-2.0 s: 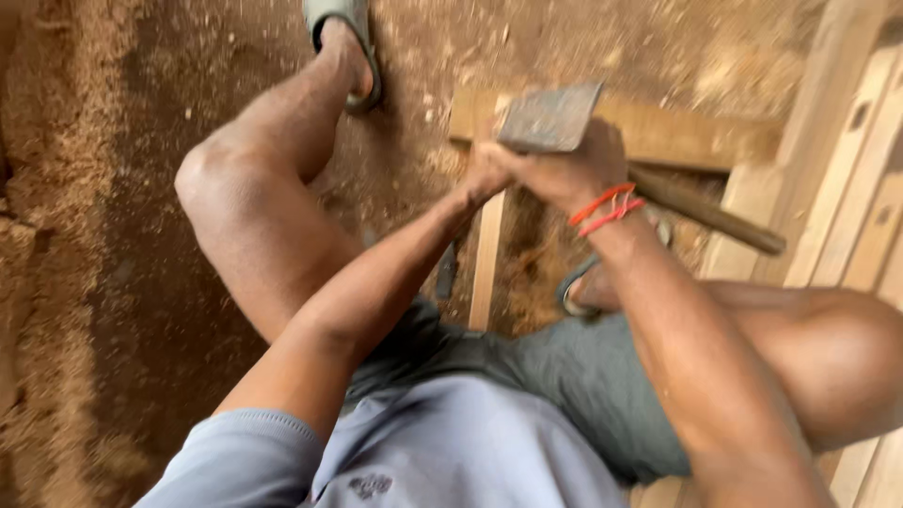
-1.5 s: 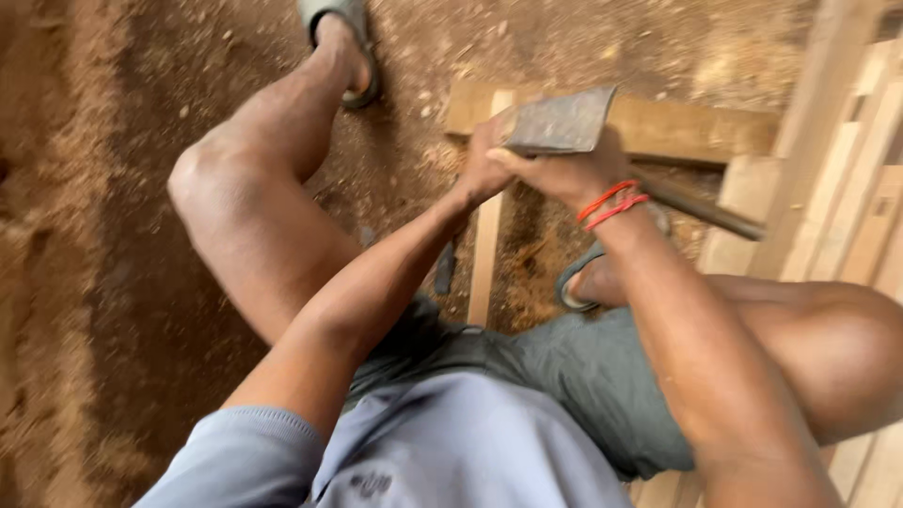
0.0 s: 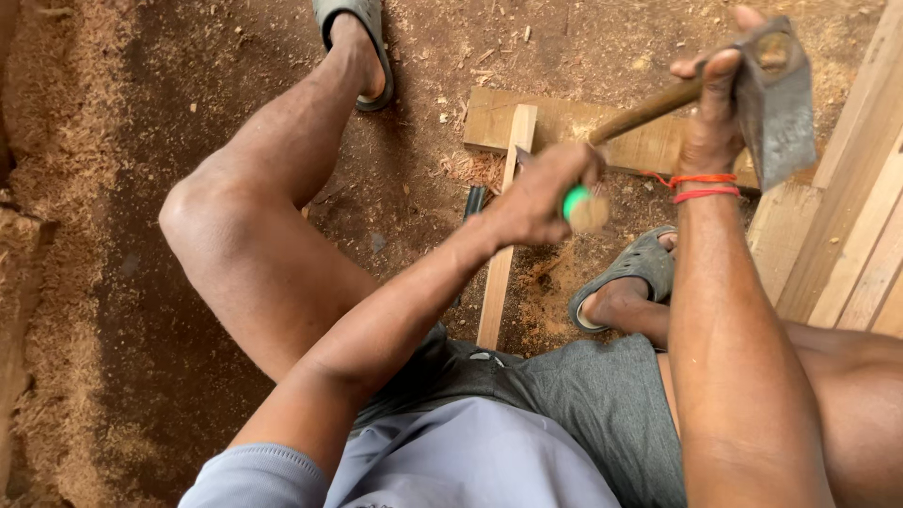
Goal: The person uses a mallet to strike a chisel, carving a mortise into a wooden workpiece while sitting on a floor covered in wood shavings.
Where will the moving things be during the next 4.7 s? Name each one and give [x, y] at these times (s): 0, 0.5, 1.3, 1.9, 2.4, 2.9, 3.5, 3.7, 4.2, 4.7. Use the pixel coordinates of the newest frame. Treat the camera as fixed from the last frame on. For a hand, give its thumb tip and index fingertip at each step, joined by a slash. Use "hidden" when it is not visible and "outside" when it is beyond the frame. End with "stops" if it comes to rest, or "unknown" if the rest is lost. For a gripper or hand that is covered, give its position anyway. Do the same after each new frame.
metal adze with wooden handle (mallet): [773, 102] [804, 114] [800, 113] [819, 98] [674, 136] [690, 131] [699, 96] [723, 113] [785, 77] [722, 114]
green-handled chisel: [562, 195] [557, 228] [556, 223] [550, 150] hidden hidden [527, 160] [536, 109] [551, 60] [520, 89]
left hand: [590, 202]/[590, 181] [573, 284]/[590, 269] [578, 273]/[592, 257] [586, 162]/[589, 136] [546, 123]/[554, 94] [559, 121]/[559, 118] [566, 150]/[550, 154] [571, 96]/[560, 100] [584, 63]/[572, 76] [554, 84]/[542, 93]
right hand: [726, 57]/[754, 14] [774, 74]/[773, 39] [766, 77]/[761, 46] [699, 90]/[688, 74] [542, 151]/[582, 55] [541, 117]/[568, 73] [626, 88]/[699, 1] [666, 72]/[685, 35] [741, 52]/[770, 5] [679, 83]/[704, 41]

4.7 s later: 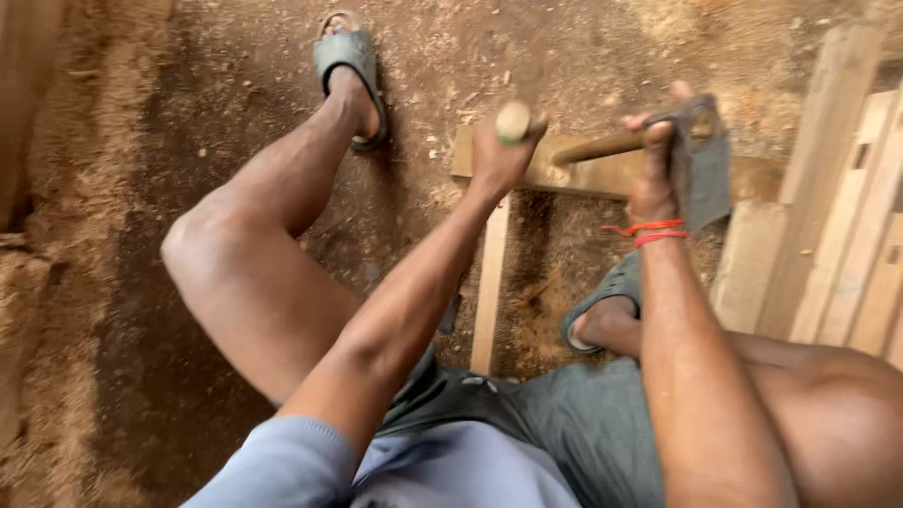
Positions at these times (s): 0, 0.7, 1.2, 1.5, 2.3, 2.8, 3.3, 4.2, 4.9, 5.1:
metal adze with wooden handle (mallet): [701, 158] [694, 152] [702, 161] [694, 167] [693, 171] [713, 159] [714, 159] [566, 180] [672, 185] [686, 184]
green-handled chisel: [511, 133] [510, 86] [462, 111] [457, 136] [431, 185] stops
dark-handled wide chisel: [449, 313] [449, 313] [449, 313] [449, 313] [449, 313] [449, 313] [476, 213] hidden [570, 127] [560, 129]
left hand: [543, 127]/[532, 135] [553, 50]/[541, 63] [512, 94]/[489, 101] [468, 142]/[458, 114] [515, 192]/[512, 192] [484, 197]/[465, 181] [492, 170]/[486, 173] [546, 180]/[543, 153] [545, 171]/[535, 158] [553, 171]/[549, 152]
right hand: [657, 133]/[680, 89] [626, 141]/[643, 93] [630, 140]/[650, 101] [623, 148]/[647, 108] [618, 148]/[639, 110] [636, 136]/[654, 102] [635, 138]/[651, 103] [518, 196]/[547, 152] [522, 190]/[561, 113] [526, 190]/[569, 113]

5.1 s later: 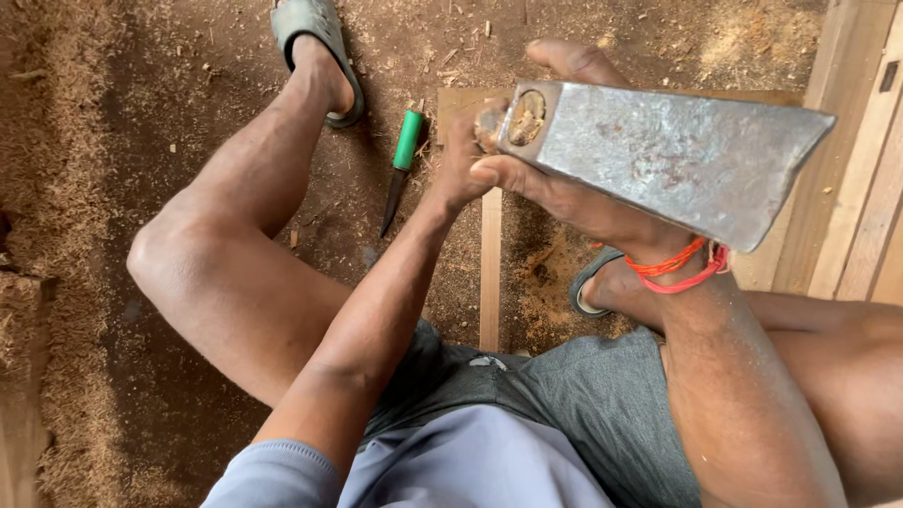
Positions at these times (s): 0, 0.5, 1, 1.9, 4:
metal adze with wooden handle (mallet): [656, 158] [620, 127] [628, 160] [559, 133] hidden
dark-handled wide chisel: [490, 127] [487, 125] [484, 124] hidden [449, 249]
left hand: [526, 146]/[521, 126] [521, 154]/[521, 148] [505, 158]/[515, 128] [522, 159]/[507, 119] [461, 141]/[415, 126]
right hand: [486, 180]/[526, 90] [481, 160]/[504, 126] [475, 183]/[506, 110] [490, 169]/[506, 109] unknown

